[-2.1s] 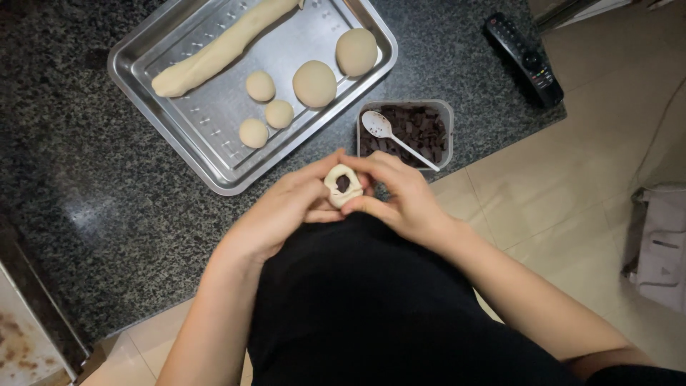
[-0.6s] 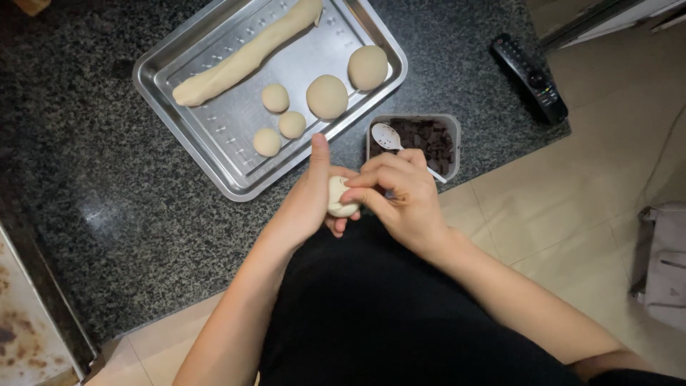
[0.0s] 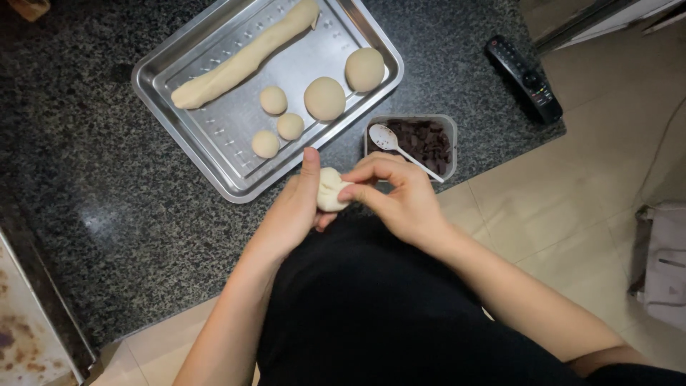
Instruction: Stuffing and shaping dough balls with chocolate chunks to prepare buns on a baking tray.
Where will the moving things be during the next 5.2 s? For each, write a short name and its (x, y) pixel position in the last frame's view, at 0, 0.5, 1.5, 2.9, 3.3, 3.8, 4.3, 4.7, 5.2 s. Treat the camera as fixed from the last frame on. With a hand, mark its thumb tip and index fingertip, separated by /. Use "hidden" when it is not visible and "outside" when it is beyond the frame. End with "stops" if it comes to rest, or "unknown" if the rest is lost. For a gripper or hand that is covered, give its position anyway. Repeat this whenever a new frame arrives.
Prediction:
chocolate-filled dough ball: (332, 190) (330, 198) (335, 192) (343, 184) (331, 186) (340, 174) (328, 195) (319, 196) (326, 172)
steel tray with dough: (268, 85) (268, 85) (268, 85) (268, 85) (268, 85) (268, 85) (268, 85) (268, 85) (269, 53)
left hand: (307, 152)/(337, 204) (301, 148)/(341, 208) (310, 148)/(348, 201) (315, 147)/(346, 203) (299, 138)/(361, 174) (287, 136)/(329, 139) (293, 145)/(347, 163) (268, 154)/(309, 142) (260, 154)/(288, 149)
right hand: (346, 195)/(346, 184) (339, 206)/(351, 192) (344, 196)/(355, 188) (349, 187)/(359, 183) (338, 195)/(346, 184) (332, 201)/(342, 162) (324, 226)/(317, 162) (318, 216)/(305, 175) (323, 192)/(317, 159)

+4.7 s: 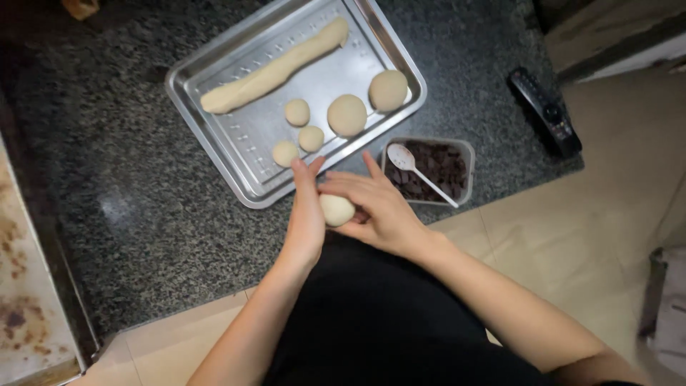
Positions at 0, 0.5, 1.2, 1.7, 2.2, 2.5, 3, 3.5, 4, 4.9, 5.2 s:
chocolate-filled dough ball: (337, 209) (343, 187) (373, 125) (364, 115) (306, 178) (292, 160) (251, 168) (120, 150) (92, 139) (208, 251) (238, 220)
steel tray with dough: (296, 91) (297, 70) outside (269, 11) stops
orange patterned cloth: (80, 7) (80, 7) (80, 7) (80, 7) (80, 7) (80, 7) (80, 7) (80, 7) (80, 7) (176, 191) (364, 119)
left hand: (291, 165)/(329, 157) (279, 164)/(306, 162) (216, 91)/(230, 87) (240, 141)/(252, 140) (310, 178)/(299, 160) (258, 177)/(251, 161) (261, 159)/(255, 150) (135, 138)/(152, 136) (128, 125)/(115, 133) (208, 240)/(211, 237) (243, 209)/(248, 210)
right hand: (333, 228)/(325, 187) (338, 206)/(335, 174) (360, 139)/(371, 111) (346, 125)/(367, 95) (303, 216)/(305, 154) (316, 195)/(318, 151) (281, 193)/(265, 161) (229, 51)/(215, 45) outside (217, 219)/(185, 198) (360, 147)/(349, 118)

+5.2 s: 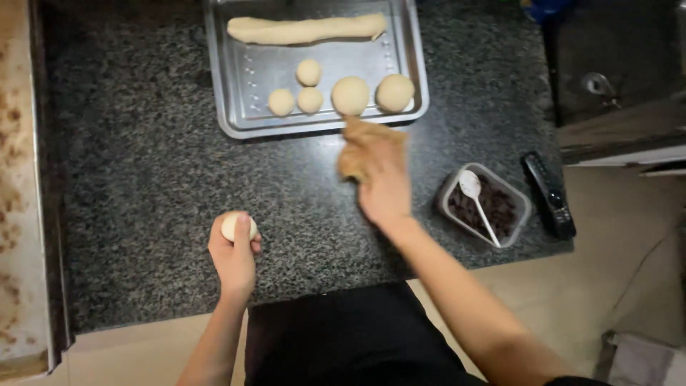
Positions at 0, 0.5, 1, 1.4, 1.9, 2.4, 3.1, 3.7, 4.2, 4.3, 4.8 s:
chocolate-filled dough ball: (238, 226) (222, 193) (234, 159) (222, 154) (235, 165) stops
steel tray with dough: (316, 60) (325, 37) (381, 133) stops
orange patterned cloth: (371, 149) (447, 91) (469, 123) stops
small dough ball: (281, 102) (281, 102) (281, 102) (281, 102) (308, 94) (333, 161) hidden hidden (333, 237) (337, 231) (337, 228)
plastic tub of chocolate chunks: (485, 206) (485, 206) (485, 206) (485, 206) (485, 206) (485, 206) (442, 201) (447, 208) stops
white plastic spoon: (477, 203) (477, 203) (477, 203) (477, 203) (477, 203) (477, 203) (477, 203) (482, 212) (505, 228) (512, 232) (490, 232)
left hand: (244, 217)/(247, 219) (238, 183)/(223, 187) (253, 162)/(228, 152) (240, 162)/(216, 147) (309, 114)/(295, 86) (346, 167)/(341, 145) (367, 210)/(354, 179) (370, 212)/(352, 173) (335, 250)/(339, 235) (338, 241)/(345, 223) (383, 208)/(380, 197)
right hand: (363, 175)/(356, 147) (423, 108)/(442, 88) (335, 141)/(351, 126) (268, 149)/(276, 129) (383, 204)/(373, 198) (519, 212)/(536, 202) (440, 227)/(456, 221) (493, 211)/(498, 214) (503, 218)/(516, 230) (508, 220)/(522, 232) (476, 224)/(472, 221)

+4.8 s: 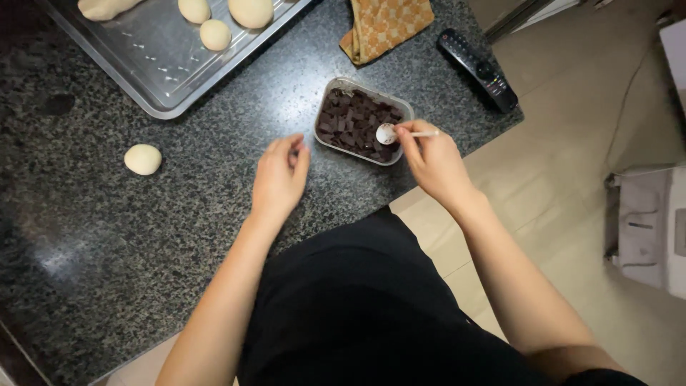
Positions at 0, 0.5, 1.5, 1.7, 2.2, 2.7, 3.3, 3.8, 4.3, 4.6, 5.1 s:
small dough ball: (276, 187) (274, 185) (274, 185) (274, 185) (282, 174) (286, 188) (329, 158) (300, 165) (312, 175) stops
plastic tub of chocolate chunks: (363, 121) (369, 140) (368, 146) stops
white plastic spoon: (404, 134) (420, 140) (389, 151) (380, 155) (411, 145) (409, 151) (403, 155) (398, 161) (378, 166) (374, 164) (356, 176)
left hand: (306, 150)/(301, 139) (334, 166)/(326, 180) (339, 169)/(334, 181) (337, 168)/(333, 181) (302, 161)/(287, 154) (297, 195)/(281, 183) (335, 166)/(326, 142) (311, 169)/(294, 148) (335, 195)/(301, 153) (337, 192)/(313, 140) (340, 191)/(318, 143)
right hand: (402, 131)/(400, 130) (417, 139)/(419, 126) (387, 155)/(387, 142) (376, 161)/(377, 146) (415, 145)/(409, 139) (411, 152)/(406, 145) (402, 153)/(398, 148) (400, 156)/(395, 153) (377, 163)/(371, 159) (373, 161)/(369, 158) (355, 179)/(350, 172)

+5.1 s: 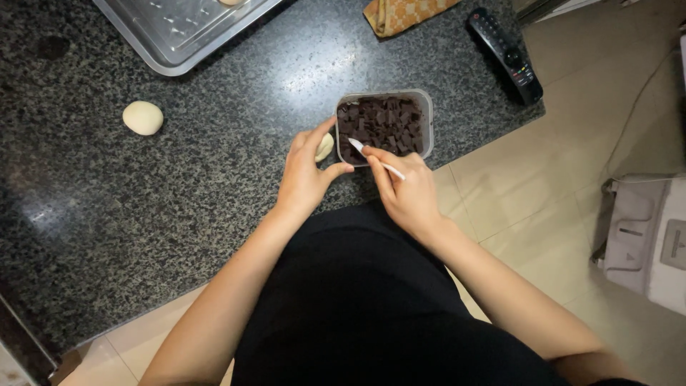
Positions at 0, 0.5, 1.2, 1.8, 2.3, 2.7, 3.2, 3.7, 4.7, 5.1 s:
small dough ball: (325, 147) (324, 148) (323, 149) (325, 152) (306, 133) (339, 129) (359, 125) (367, 124) (357, 149) (343, 153)
white plastic spoon: (374, 158) (375, 149) (381, 139) (388, 139) (404, 128) (409, 132) (406, 143) (418, 144) (405, 145) (387, 147)
left hand: (351, 171)/(332, 118) (350, 171)/(333, 118) (354, 172)/(319, 117) (357, 172)/(321, 124) (322, 138)/(297, 110) (350, 146)/(330, 105) (380, 139)/(357, 102) (385, 138)/(369, 102) (351, 149)/(355, 119) (331, 152)/(346, 135)
right hand: (370, 160)/(365, 152) (374, 146)/(364, 147) (383, 135)/(371, 139) (387, 136)/(376, 141) (413, 123)/(396, 123) (414, 126)/(398, 127) (395, 140)/(387, 131) (403, 143)/(399, 133) (404, 156)/(392, 137) (404, 158)/(390, 144)

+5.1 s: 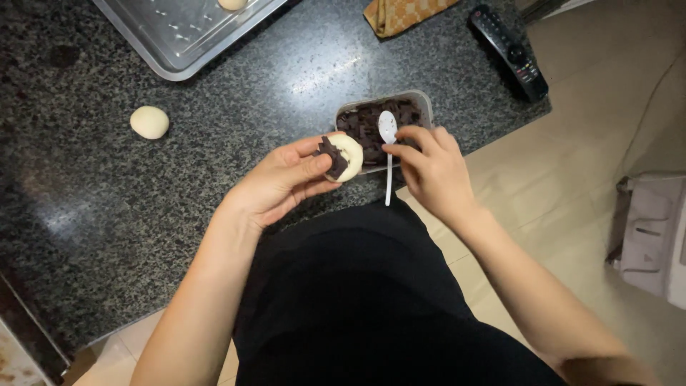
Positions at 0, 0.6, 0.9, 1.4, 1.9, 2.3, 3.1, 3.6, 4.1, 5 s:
small dough ball: (342, 157) (348, 191) (347, 184) (349, 175) (356, 186) (349, 185) (341, 167) (326, 161) (334, 163) (343, 160)
left hand: (327, 156)/(344, 139) (346, 199)/(361, 177) (346, 194)/(360, 168) (355, 187)/(367, 165) (359, 196)/(369, 174) (351, 202)/(365, 170) (338, 171)/(353, 152) (323, 162)/(337, 149) (330, 165)/(344, 150) (337, 160)/(352, 149)
right hand: (403, 160)/(388, 147) (341, 224)/(335, 167) (343, 213)/(345, 166) (349, 199)/(355, 167) (345, 223)/(338, 166) (346, 210)/(349, 175) (439, 131)/(364, 138) (393, 151)/(395, 142) (403, 144)/(407, 140) (431, 156)/(444, 149)

